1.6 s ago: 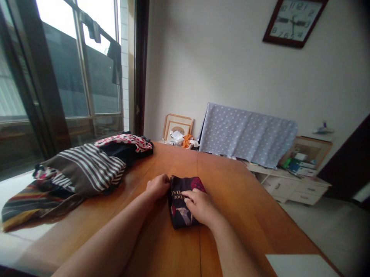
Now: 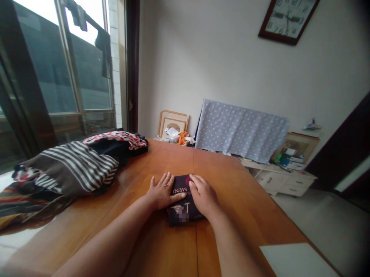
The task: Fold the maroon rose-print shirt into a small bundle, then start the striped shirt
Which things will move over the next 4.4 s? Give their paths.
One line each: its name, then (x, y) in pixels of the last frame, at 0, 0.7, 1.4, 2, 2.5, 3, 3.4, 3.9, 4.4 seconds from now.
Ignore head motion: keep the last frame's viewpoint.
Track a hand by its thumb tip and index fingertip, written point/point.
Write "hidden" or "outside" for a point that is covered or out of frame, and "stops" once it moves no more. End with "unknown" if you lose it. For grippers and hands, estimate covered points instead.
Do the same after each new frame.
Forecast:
left hand: (183, 194)/(175, 177) (183, 197)/(175, 176) (187, 209)/(181, 182) (182, 206)/(178, 180) (165, 182)/(166, 181) (163, 184)/(165, 184) (168, 185)/(168, 182) (170, 179)/(171, 177) (185, 195)/(185, 184)
right hand: (190, 185)/(188, 178) (201, 182)/(199, 180) (200, 184)/(199, 184) (194, 192)/(195, 193) (200, 187)/(200, 186) (169, 193)/(171, 183) (191, 187)/(189, 183) (212, 196)/(214, 200) (193, 192)/(198, 185)

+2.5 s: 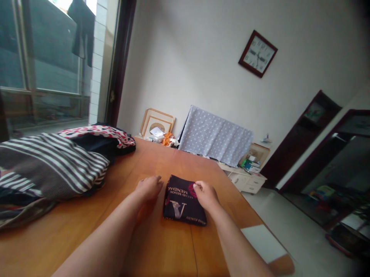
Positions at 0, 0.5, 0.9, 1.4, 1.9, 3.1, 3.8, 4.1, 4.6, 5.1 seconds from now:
left hand: (162, 182)/(161, 181) (160, 184)/(161, 184) (164, 185)/(163, 183) (168, 179)/(167, 178) (183, 193)/(180, 184) (184, 196)/(179, 185) (187, 209)/(180, 185) unknown
right hand: (195, 186)/(193, 186) (166, 193)/(166, 184) (185, 187)/(182, 183) (203, 194)/(204, 198) (188, 191)/(190, 185) (202, 210)/(194, 198) (216, 217)/(203, 203) (209, 190)/(205, 184) (187, 190)/(194, 185) unknown

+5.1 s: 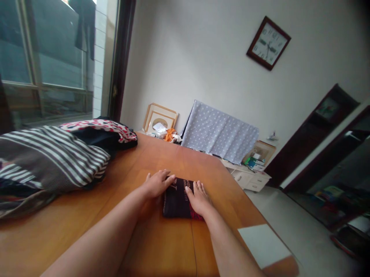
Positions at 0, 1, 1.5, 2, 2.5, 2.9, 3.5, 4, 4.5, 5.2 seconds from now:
maroon rose-print shirt: (182, 199) (181, 198) (182, 198) (184, 197) (183, 198) (181, 200) (182, 199) (185, 200) (191, 205) (199, 203)
left hand: (174, 179)/(172, 173) (168, 177)/(167, 173) (171, 184)/(169, 173) (168, 178)/(166, 173) (163, 174)/(164, 171) (162, 173)/(164, 170) (183, 192)/(183, 182) (187, 201)/(181, 182) (186, 203)/(179, 183) (192, 202)/(184, 186)

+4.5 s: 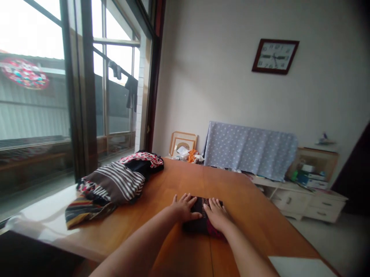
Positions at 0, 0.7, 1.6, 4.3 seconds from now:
maroon rose-print shirt: (204, 217) (204, 213) (203, 212) (238, 182)
left hand: (202, 216)/(197, 198) (208, 217)/(201, 202) (183, 205)/(179, 200) unknown
right hand: (205, 205)/(210, 199) (221, 219)/(224, 210) (204, 231)/(202, 209) (211, 193)/(214, 189)

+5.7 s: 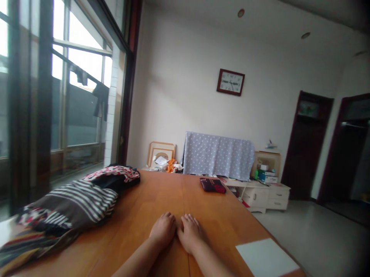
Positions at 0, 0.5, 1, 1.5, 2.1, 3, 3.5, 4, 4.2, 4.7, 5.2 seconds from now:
brown and white striped shirt: (78, 203) (78, 203) (78, 203) (79, 208) (73, 211) (139, 229) (161, 237) (161, 236) (159, 238) (158, 239) (160, 222)
left hand: (175, 223)/(175, 227) (155, 243)/(156, 238) (123, 234)/(126, 231) (98, 220)/(87, 210) (99, 222)/(95, 215) (159, 201)/(161, 204) (152, 225)/(150, 221) (154, 252)/(152, 226) (152, 253)/(150, 226) (134, 244)/(137, 242) (131, 189)/(132, 187)

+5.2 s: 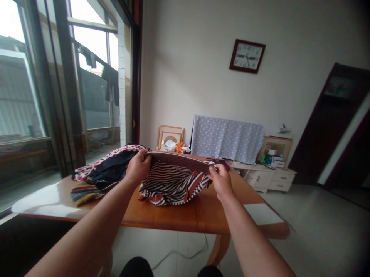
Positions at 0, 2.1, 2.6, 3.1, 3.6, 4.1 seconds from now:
brown and white striped shirt: (175, 179) hidden (171, 204) (177, 189) (179, 191) (177, 196)
right hand: (210, 167)/(211, 166) (196, 190)/(195, 193) (188, 193)/(187, 188) unknown

